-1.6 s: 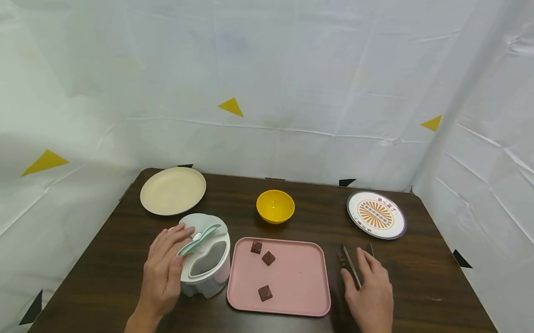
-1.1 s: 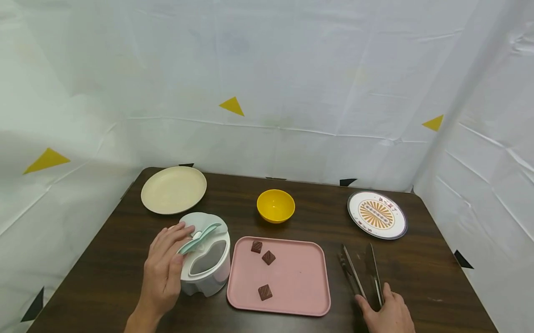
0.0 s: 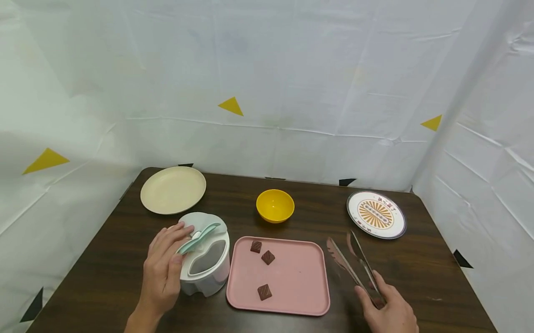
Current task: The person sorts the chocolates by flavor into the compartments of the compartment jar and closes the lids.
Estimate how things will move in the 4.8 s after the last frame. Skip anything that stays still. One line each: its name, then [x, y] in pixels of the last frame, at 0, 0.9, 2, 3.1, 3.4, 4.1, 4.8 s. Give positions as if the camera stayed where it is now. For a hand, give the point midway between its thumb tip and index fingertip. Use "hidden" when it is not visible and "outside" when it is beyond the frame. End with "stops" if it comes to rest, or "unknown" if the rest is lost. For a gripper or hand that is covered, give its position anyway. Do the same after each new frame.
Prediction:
metal tongs: [360, 273] [287, 296] [290, 279] [238, 265] [238, 265] [265, 259] [285, 262]
square brown chocolate: [264, 292] [264, 292] [265, 270] [211, 254] [212, 259] hidden hidden
right hand: [363, 272] [299, 295] [305, 281] [258, 265] [259, 266] [281, 262] [298, 267]

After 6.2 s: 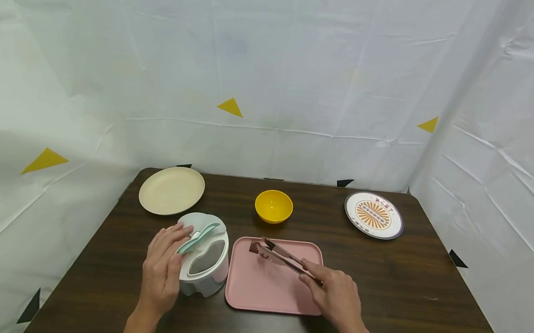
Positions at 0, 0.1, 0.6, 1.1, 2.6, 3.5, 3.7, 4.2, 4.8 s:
metal tongs: [287, 260] [288, 258] [265, 257] [237, 261] [272, 257] [277, 256] [278, 253] [275, 249] [240, 260]
square brown chocolate: [265, 250] [266, 244] [239, 244] [212, 252] hidden hidden hidden hidden hidden
square brown chocolate: [255, 247] [255, 247] [255, 247] [255, 247] [255, 247] [256, 245] [258, 241] [252, 234] [214, 250]
right hand: [301, 264] [302, 263] [288, 264] [263, 266] [285, 259] [288, 258] [291, 257] [293, 256] [266, 267]

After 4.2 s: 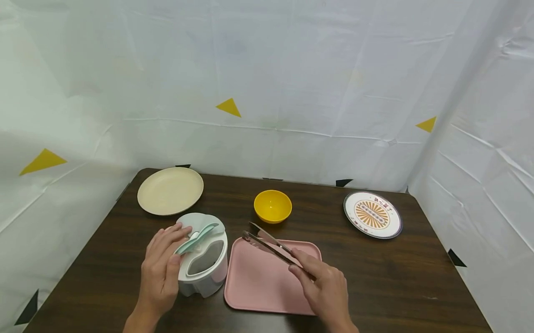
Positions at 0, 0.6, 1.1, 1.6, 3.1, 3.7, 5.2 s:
metal tongs: [275, 249] [239, 260] [240, 265] [287, 260] [359, 275] [359, 277] [362, 284]
square brown chocolate: [251, 234] [213, 250] [209, 264] [207, 266] [207, 266] [207, 266] hidden
mint green hinged jar lid: [196, 239] [196, 239] [196, 239] [196, 239] [196, 239] [196, 239] [200, 252]
right hand: [292, 256] [266, 267] [263, 268] [302, 265] [365, 281] [365, 280] [215, 241]

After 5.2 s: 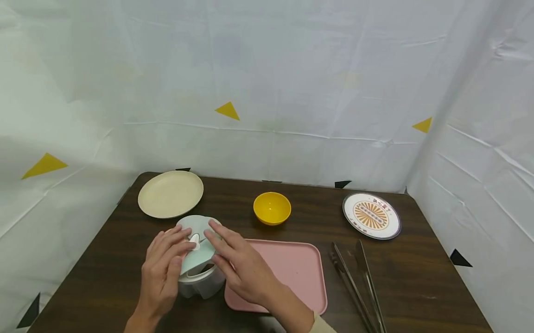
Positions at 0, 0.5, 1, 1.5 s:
right hand: [215, 242] [218, 252] stops

